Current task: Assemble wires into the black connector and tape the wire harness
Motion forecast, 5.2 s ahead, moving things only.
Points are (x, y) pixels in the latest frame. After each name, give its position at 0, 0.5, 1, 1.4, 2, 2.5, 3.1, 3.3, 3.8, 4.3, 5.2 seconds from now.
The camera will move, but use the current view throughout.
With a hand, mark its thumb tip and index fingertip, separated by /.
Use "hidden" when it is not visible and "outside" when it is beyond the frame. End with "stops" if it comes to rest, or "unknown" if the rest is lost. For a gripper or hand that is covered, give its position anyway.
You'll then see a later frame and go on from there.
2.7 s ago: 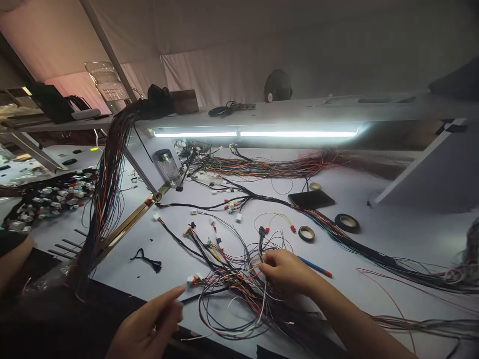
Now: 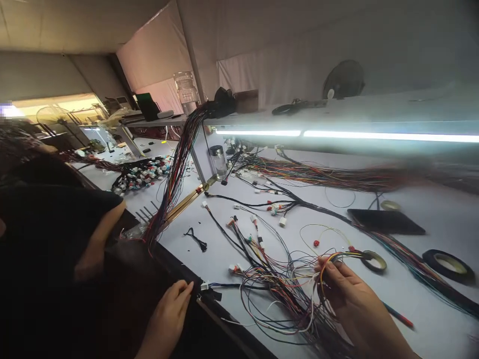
multicolored wire harness: (288, 294) (299, 281) (266, 261) (267, 260) (273, 266) (268, 268) (271, 263) (274, 272) (276, 274) (277, 275) (265, 276)
left hand: (188, 299)/(195, 287) (219, 264)/(216, 241) (239, 228)/(244, 225) (267, 248)/(266, 246) (273, 261)/(270, 247) (266, 247)/(268, 244) (269, 268)/(262, 284) (269, 247)/(273, 246) (271, 254)/(273, 252) (273, 260)/(266, 271) (180, 280)/(180, 297)
right hand: (323, 265)/(319, 260) (293, 241)/(284, 236) (293, 250)/(291, 256) (276, 258)/(280, 272) (301, 228)/(294, 234) (279, 260)/(273, 258) (284, 251)/(280, 261) (280, 257)/(278, 271) (279, 256)/(280, 274) (288, 262)/(283, 269) (293, 277)/(292, 269)

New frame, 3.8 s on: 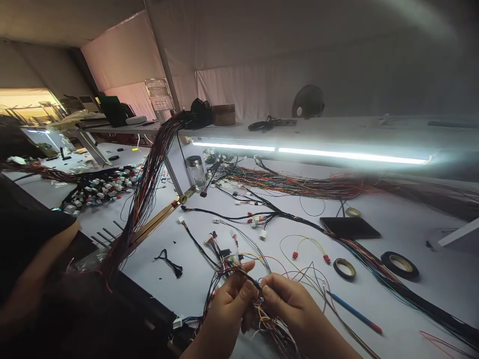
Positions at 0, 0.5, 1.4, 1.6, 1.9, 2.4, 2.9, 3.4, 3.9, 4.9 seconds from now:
left hand: (252, 282)/(255, 275) (255, 288)/(248, 301) (147, 324)/(147, 347) (167, 328)/(154, 357) (162, 323)/(155, 338) (256, 302)/(263, 295) (256, 298)/(257, 307) (195, 322)/(202, 346) (147, 335)/(152, 336) (162, 329)/outside
right hand: (260, 284)/(262, 304) (271, 286)/(265, 295) (276, 302)/(275, 291) (276, 303)/(275, 292) (274, 300)/(267, 292) (273, 316)/(269, 336) (275, 316)/(274, 334) (287, 289)/(283, 292) (278, 304)/(275, 298) (283, 319)/(265, 303)

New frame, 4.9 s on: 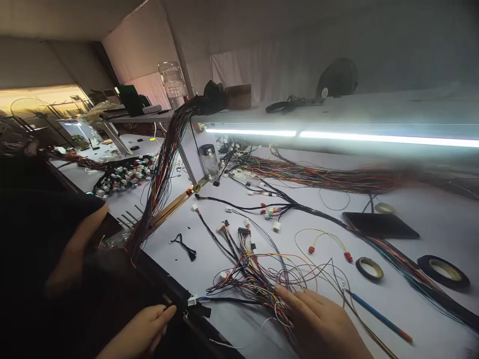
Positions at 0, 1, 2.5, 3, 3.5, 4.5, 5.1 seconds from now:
multicolored wire harness: (266, 287) outside (267, 288) (255, 275) (279, 282) (271, 290) (279, 295)
black multi-pin connector: hidden (144, 3) (131, 164) (163, 193) (194, 198) (241, 251) (257, 284)
blue pin tool with red cap: (379, 315) (379, 315) (379, 315) (379, 315) (379, 315) (442, 303) (381, 298)
left hand: (177, 303)/(160, 330) (194, 6)/(228, 24) (133, 158)/(147, 160) (173, 188)/(177, 192) (189, 196)/(198, 191) (242, 249)/(246, 261) (259, 293)/(266, 283)
right hand: (295, 311)/(276, 293) (215, 212)/(219, 207) unknown

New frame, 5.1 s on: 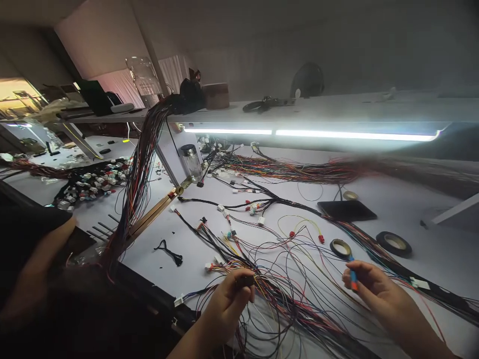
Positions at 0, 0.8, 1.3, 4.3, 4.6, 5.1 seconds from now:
multicolored wire harness: (266, 287) (258, 276) (269, 280) (264, 276) (263, 284) (263, 283)
black multi-pin connector: (245, 280) (263, 297) (259, 293) (277, 323) (273, 331) (273, 330)
blue pin tool with red cap: (352, 274) (291, 267) (324, 258) (306, 289) (305, 306) (302, 304)
left hand: (247, 288)/(254, 278) (265, 303)/(271, 305) (263, 295)/(267, 300) (279, 333)/(286, 327) (273, 339)/(283, 336) (274, 336)/(283, 337)
right hand: (349, 277)/(347, 267) (283, 278)/(280, 274) (313, 263)/(305, 256) (293, 305)/(286, 300) (296, 320)/(287, 313) (292, 320)/(285, 318)

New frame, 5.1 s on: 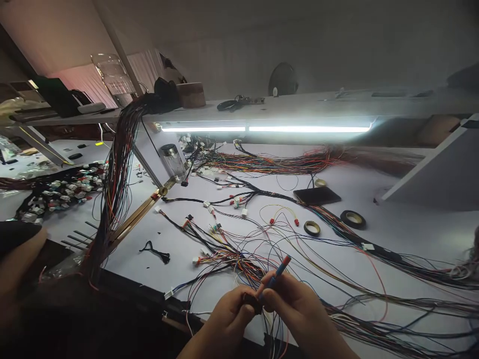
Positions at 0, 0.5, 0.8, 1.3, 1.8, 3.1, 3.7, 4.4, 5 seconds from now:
left hand: (252, 306)/(262, 307) (255, 306)/(260, 315) (255, 305)/(261, 315) (255, 307)/(262, 316) stops

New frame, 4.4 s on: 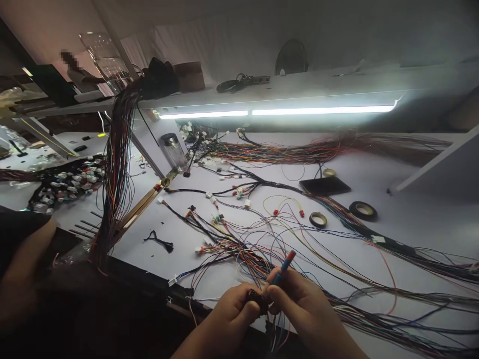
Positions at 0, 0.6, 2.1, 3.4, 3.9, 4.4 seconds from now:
black multi-pin connector: (257, 299) (258, 299) (257, 288) stops
blue pin tool with red cap: (281, 272) (280, 276) (277, 256) (279, 262) (277, 257) (274, 254)
left hand: (257, 304)/(267, 311) (258, 302)/(266, 309) (260, 291)/(267, 296) (260, 288)/(264, 297) (269, 296)/(266, 307) (270, 293)/(273, 303)
right hand: (268, 285)/(265, 288) (269, 289)/(264, 284) (269, 271)/(287, 233) (272, 273)/(291, 239) (265, 272)/(263, 272) (266, 272)/(281, 226)

